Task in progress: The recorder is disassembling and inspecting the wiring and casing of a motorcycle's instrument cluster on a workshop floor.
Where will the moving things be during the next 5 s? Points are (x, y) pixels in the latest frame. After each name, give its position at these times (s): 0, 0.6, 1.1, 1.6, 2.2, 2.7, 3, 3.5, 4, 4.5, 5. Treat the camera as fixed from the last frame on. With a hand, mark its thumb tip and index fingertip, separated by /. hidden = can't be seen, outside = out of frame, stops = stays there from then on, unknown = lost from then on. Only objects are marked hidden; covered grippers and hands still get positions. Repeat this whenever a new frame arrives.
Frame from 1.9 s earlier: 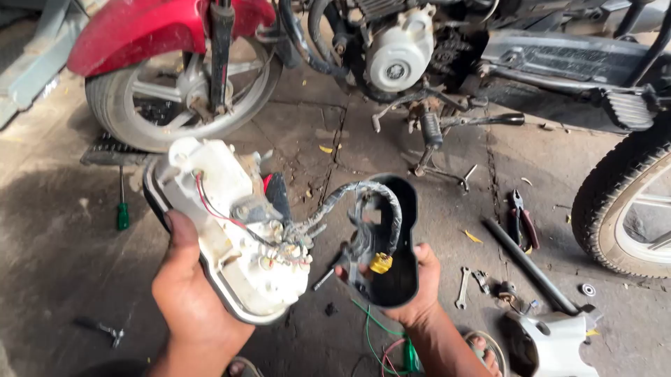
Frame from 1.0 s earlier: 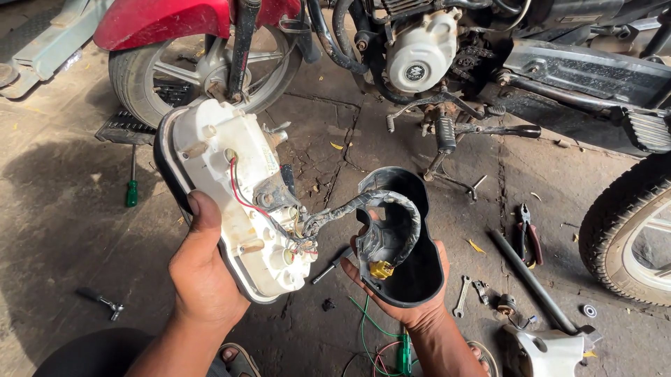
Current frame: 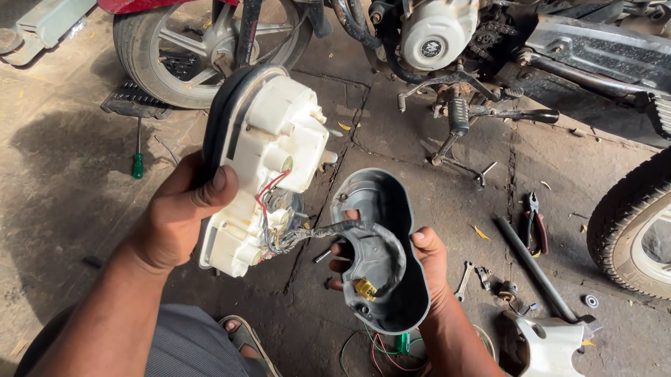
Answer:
white instrument cluster with gauges and wiring harness: (264, 168) (241, 144) (242, 154) (278, 151) (268, 149) (283, 155) (270, 176) (298, 198) (337, 227) (348, 243) (295, 202)
black plastic instrument cluster rear cover: (380, 249) (370, 248) (362, 241) (361, 244) (354, 240) (357, 240) (349, 243) (377, 230) (355, 291) (367, 281) (350, 229)
left hand: (224, 169)/(246, 153) (215, 149)/(244, 127) (234, 180)/(253, 121) (264, 189)/(281, 136) (279, 183)/(258, 121) (295, 166)/(276, 133) (275, 169)/(264, 165) (303, 218)/(277, 163) (331, 281)/(307, 168) (340, 307)/(326, 195) (311, 206)/(277, 194)
right hand: (420, 237)/(349, 213) (405, 233)/(342, 216) (387, 227)/(356, 225) (383, 221)/(358, 227) (372, 225)/(348, 219) (384, 214)/(342, 219) (365, 224)/(355, 222) (410, 222)/(378, 200) (390, 236)/(358, 231) (394, 227)/(369, 224) (363, 243)/(348, 197)

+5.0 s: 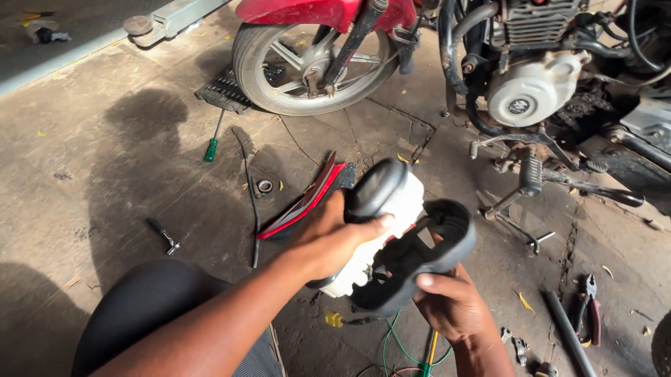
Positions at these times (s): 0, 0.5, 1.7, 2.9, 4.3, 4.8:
white instrument cluster with gauges and wiring harness: (372, 220) (377, 228) (378, 240) (354, 245) hidden (211, 246)
black plastic instrument cluster rear cover: (414, 259) (401, 265) (402, 256) (388, 273) hidden (281, 259)
left hand: (390, 228)/(355, 208) (389, 228)/(381, 211) (399, 245)/(400, 219) (375, 238)/(382, 219) unknown
right hand: (427, 276)/(416, 228) (398, 278)/(414, 221) (387, 288)/(424, 211) (399, 281)/(396, 248) (419, 336)/(419, 325) unknown

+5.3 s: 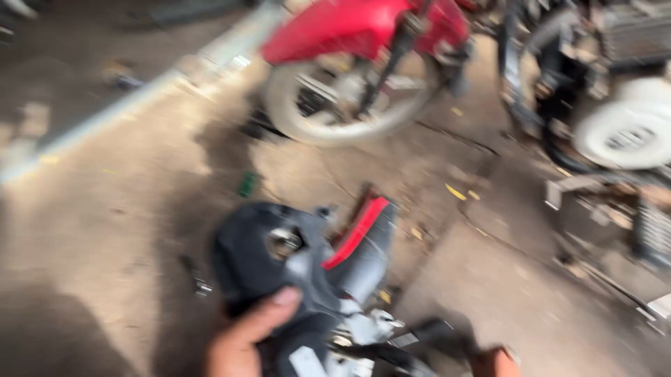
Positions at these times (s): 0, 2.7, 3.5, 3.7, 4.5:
white instrument cluster with gauges and wiring harness: hidden (370, 243) (396, 248) (394, 246) (392, 240)
black plastic instrument cluster rear cover: (285, 298) (415, 266) (438, 276) (436, 274) (437, 265)
left hand: (285, 297)/(284, 275) (426, 249)/(403, 237) (454, 263)/(430, 248) (453, 262)/(430, 245) (448, 254)/(428, 232)
right hand: (473, 347)/(487, 359) (483, 357)/(476, 363) (516, 337)/(505, 327) (511, 337)/(501, 329) (511, 341)/(500, 338)

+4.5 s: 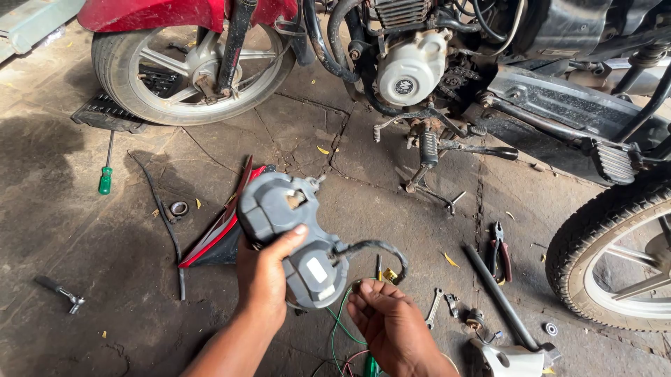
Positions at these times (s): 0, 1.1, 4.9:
black plastic instrument cluster rear cover: (294, 241) (263, 319) outside
left hand: (300, 229)/(283, 211) (288, 339)/(286, 321) unknown
right hand: (369, 284)/(361, 285) (363, 335)/(367, 324) (495, 249)/(529, 176)

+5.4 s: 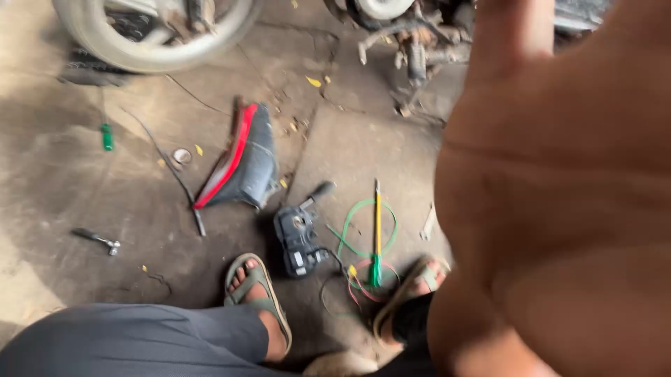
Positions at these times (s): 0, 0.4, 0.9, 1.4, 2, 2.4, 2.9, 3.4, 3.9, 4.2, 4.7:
white instrument cluster with gauges and wiring harness: hidden hidden hidden hidden hidden hidden (172, 162) (208, 175) (211, 180) (210, 185) (209, 186)
black plastic instrument cluster rear cover: (299, 241) (299, 241) (299, 241) (270, 174) (246, 152) (213, 44) (180, 118) (228, 150) (230, 152) (226, 155) (217, 149)
right hand: (388, 131)/(436, 13) (316, 102)/(337, 33) (362, 240)/(364, 218) (349, 216)/(351, 204) (352, 231)/(356, 226) (341, 213)/(343, 210) (312, 166)/(312, 154) (303, 197)/(303, 185) (302, 198)/(301, 190) (302, 205)/(299, 197) (304, 208)/(298, 199)

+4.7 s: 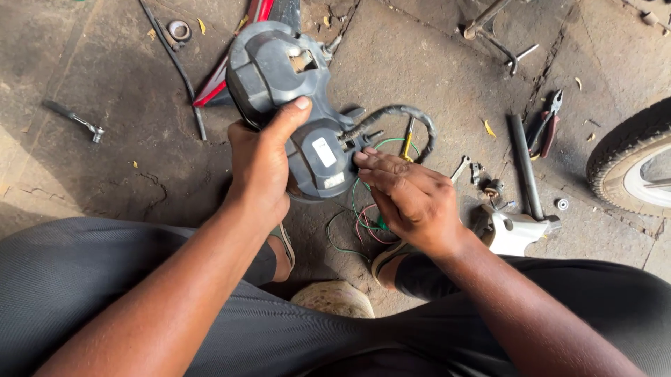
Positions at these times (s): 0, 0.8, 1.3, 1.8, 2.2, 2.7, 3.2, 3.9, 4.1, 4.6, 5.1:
white instrument cluster with gauges and wiring harness: (243, 113) (234, 95) (272, 99) (284, 118) (302, 115) (309, 127) (313, 129) (300, 125) (302, 115) (318, 144) (342, 169)
black plastic instrument cluster rear cover: (294, 113) (290, 101) (321, 113) (326, 133) (340, 144) (348, 147) (352, 149) (344, 136) (345, 132) (358, 155) (369, 192)
left hand: (301, 104)/(283, 105) (290, 91)/(290, 81) (322, 103)/(307, 100) (324, 128)/(315, 107) (343, 140)/(328, 112) (354, 147)/(326, 117) (357, 151)/(326, 116) (343, 124)/(334, 112) (342, 129)/(341, 110) (356, 163)/(364, 133) (377, 195)/(382, 157)
right hand: (367, 181)/(367, 173) (384, 156)/(387, 155) (361, 167)/(362, 161) (468, 27)/(469, 30) (392, 82)/(388, 79) (401, 94)/(395, 85) (402, 98)/(399, 91) (375, 167)/(376, 167) (362, 168)/(361, 165) (410, 116)/(408, 115) (374, 169)/(365, 160)

